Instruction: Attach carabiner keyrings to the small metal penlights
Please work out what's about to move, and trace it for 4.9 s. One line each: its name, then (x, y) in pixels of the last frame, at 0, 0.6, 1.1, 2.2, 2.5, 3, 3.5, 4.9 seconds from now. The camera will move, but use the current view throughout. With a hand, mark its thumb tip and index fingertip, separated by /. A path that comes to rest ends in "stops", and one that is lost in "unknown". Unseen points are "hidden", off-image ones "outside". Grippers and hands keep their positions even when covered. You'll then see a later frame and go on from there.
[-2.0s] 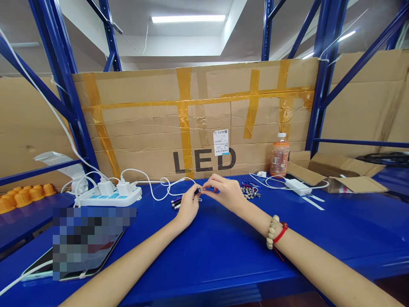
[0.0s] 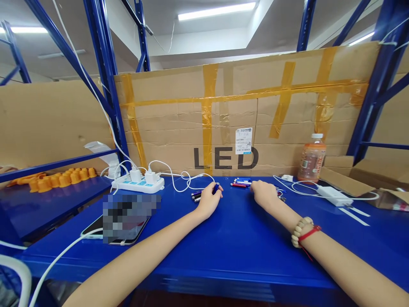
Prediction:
small silver button battery: hidden hidden (245, 194) (228, 203) (226, 202) (223, 196) (221, 189) hidden
right hand: (259, 191)/(253, 192) (253, 192)/(249, 189) (249, 194)/(245, 192) (230, 203)/(228, 202) (226, 204)/(225, 201) (226, 199)/(225, 199) (222, 189)/(221, 189) (254, 197)/(250, 196)

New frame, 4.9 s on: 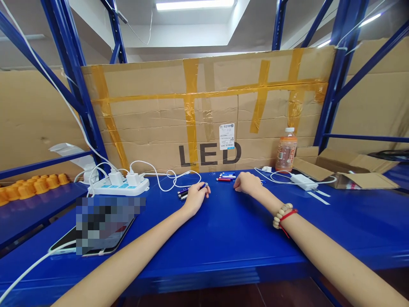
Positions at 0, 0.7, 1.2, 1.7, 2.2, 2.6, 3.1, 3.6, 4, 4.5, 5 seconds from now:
small silver button battery: (235, 188) (211, 177) (206, 182) hidden hidden hidden hidden hidden hidden hidden hidden
small keyring end cap: hidden hidden hidden hidden (250, 177) (215, 183) (210, 185) (210, 183) (211, 183) (210, 182) (212, 177)
left hand: (206, 191)/(210, 193) (208, 188)/(213, 190) (208, 188)/(211, 191) (208, 188)/(212, 190) (207, 188)/(211, 190) (210, 184)/(210, 188) stops
right hand: (238, 190)/(234, 189) (213, 177)/(211, 177) (209, 181)/(208, 185) (252, 178)/(248, 178) (253, 177)/(250, 177) (216, 181)/(216, 180) (211, 182)/(213, 184) (211, 181)/(212, 184) (213, 181)/(211, 184) (212, 181)/(211, 184) (214, 178)/(211, 179)

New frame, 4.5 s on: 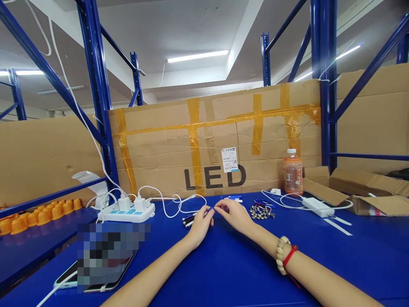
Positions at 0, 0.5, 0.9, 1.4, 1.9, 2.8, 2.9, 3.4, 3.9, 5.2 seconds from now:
left hand: (215, 209)/(214, 214) (215, 210)/(214, 215) (216, 210)/(218, 215) (216, 210)/(220, 213) (216, 211)/(219, 209) (218, 215)/(217, 219) (218, 216)/(217, 219) (218, 215)/(222, 212) (214, 210)/(219, 209) (217, 216)/(219, 218)
right hand: (217, 207)/(216, 210) (218, 203)/(215, 204) (218, 205)/(214, 201) (217, 203)/(215, 201) (214, 205)/(212, 206) (219, 215)/(217, 213) (219, 216)/(218, 214) (217, 215)/(219, 219) (215, 208)/(215, 208) (217, 214)/(222, 216)

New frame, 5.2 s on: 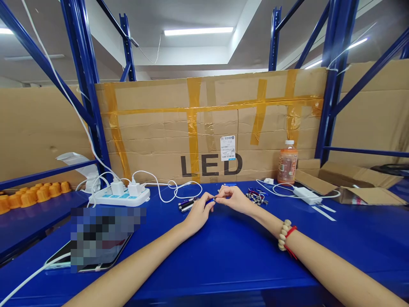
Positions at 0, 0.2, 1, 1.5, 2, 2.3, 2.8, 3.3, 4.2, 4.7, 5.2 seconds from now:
left hand: (214, 201)/(215, 203) (213, 201)/(214, 202) (214, 200)/(217, 197) (213, 197)/(214, 196) (217, 203)/(219, 205) (217, 206)/(217, 207) (215, 204)/(214, 205) (214, 201)/(216, 199) (212, 196)/(215, 195) (215, 199)/(217, 201) (215, 200)/(218, 208)
right hand: (215, 200)/(219, 202) (214, 200)/(218, 202) (212, 194)/(216, 201) (213, 195)/(212, 194) (218, 202)/(221, 202) (218, 204)/(223, 204) (213, 200)/(220, 205) (212, 195)/(218, 201) (214, 194)/(210, 193) (216, 197)/(213, 197) (217, 198)/(216, 199)

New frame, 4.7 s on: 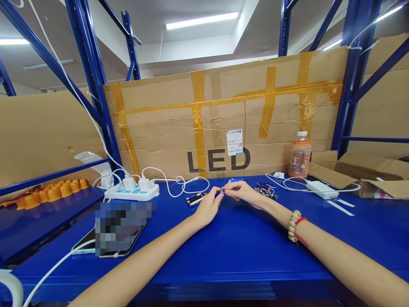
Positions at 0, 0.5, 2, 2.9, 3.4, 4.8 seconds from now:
right hand: (224, 192)/(220, 191) (224, 192)/(223, 194) (221, 194)/(228, 199) (218, 191)/(226, 196) (220, 189)/(221, 192) (220, 190)/(218, 192)

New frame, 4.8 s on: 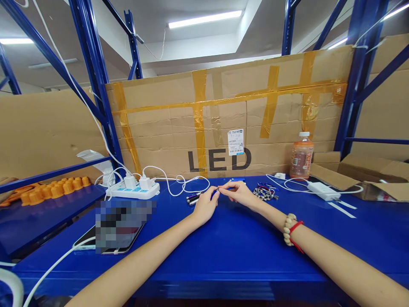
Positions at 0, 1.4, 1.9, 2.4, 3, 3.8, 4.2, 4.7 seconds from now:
small keyring end cap: (219, 188) (219, 191) (219, 190) (219, 191) (219, 192) (222, 193) stops
left hand: (219, 191)/(222, 192) (219, 193)/(222, 193) (219, 192)/(222, 193) (220, 193)/(222, 194) (219, 194)/(222, 194) (220, 195)/(224, 197) (222, 198)/(225, 200) (223, 200)/(223, 201)
right hand: (220, 189)/(218, 192) (219, 192)/(218, 192) (219, 192)/(218, 192) (219, 192)/(218, 193) (219, 193)/(220, 194) (222, 195)/(222, 197) (224, 198)/(226, 199) (222, 198)/(229, 200)

